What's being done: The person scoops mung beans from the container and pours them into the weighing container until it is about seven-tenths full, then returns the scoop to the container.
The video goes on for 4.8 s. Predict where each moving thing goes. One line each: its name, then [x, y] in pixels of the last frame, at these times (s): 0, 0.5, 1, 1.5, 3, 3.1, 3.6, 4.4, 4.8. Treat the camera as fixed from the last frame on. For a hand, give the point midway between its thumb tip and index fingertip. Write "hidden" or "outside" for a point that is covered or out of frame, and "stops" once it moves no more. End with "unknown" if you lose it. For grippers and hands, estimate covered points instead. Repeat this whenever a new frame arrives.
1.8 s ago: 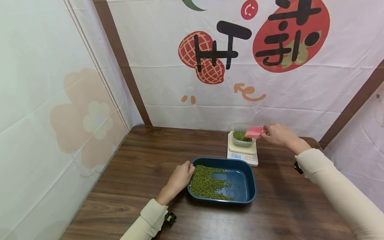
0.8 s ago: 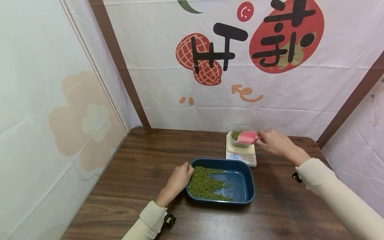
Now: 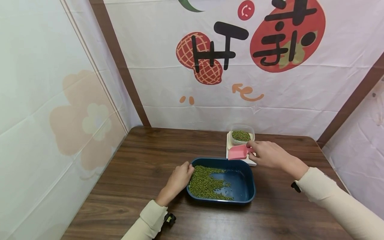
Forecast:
pink plastic scoop: [239, 152] [240, 164] [242, 174] [242, 182] [224, 185] [223, 185] [219, 184] [213, 182] [210, 182]
right hand: [241, 152] [242, 163] [243, 172] [241, 179] [225, 184] [224, 184] [219, 183] [213, 182] [210, 181]

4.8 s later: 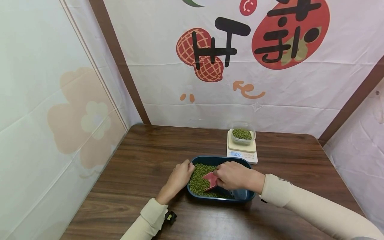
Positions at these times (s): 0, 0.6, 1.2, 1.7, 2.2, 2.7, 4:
pink plastic scoop: [211, 181] [209, 180] [205, 181] stops
right hand: [211, 180] [208, 180] [204, 181] [203, 182] [203, 182] [203, 181] [207, 179]

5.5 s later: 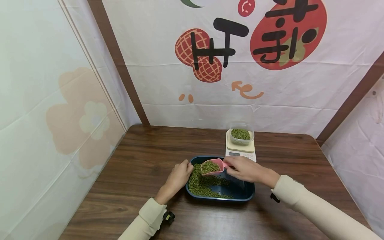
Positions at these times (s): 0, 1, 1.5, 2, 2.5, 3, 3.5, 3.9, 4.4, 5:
pink plastic scoop: [213, 167] [224, 155] [229, 149] [237, 143] [242, 137] [246, 134] [249, 132] stops
right hand: [219, 168] [229, 157] [233, 152] [240, 146] [247, 142] [250, 138] [251, 135] stops

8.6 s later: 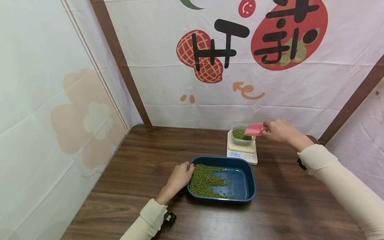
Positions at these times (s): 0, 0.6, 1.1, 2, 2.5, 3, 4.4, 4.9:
pink plastic scoop: [254, 130] [249, 135] [238, 143] [229, 167] [227, 174] [223, 174] [210, 174] [209, 173]
right hand: [257, 132] [251, 137] [240, 145] [232, 166] [229, 173] [224, 174] [209, 174] [211, 173]

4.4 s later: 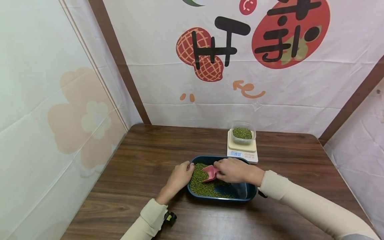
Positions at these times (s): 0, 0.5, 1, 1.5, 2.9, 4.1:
pink plastic scoop: [210, 173] [209, 173] [209, 172] [210, 170] [225, 147] [245, 133]
right hand: [209, 173] [211, 173] [212, 172] [214, 170] [229, 150] [247, 137]

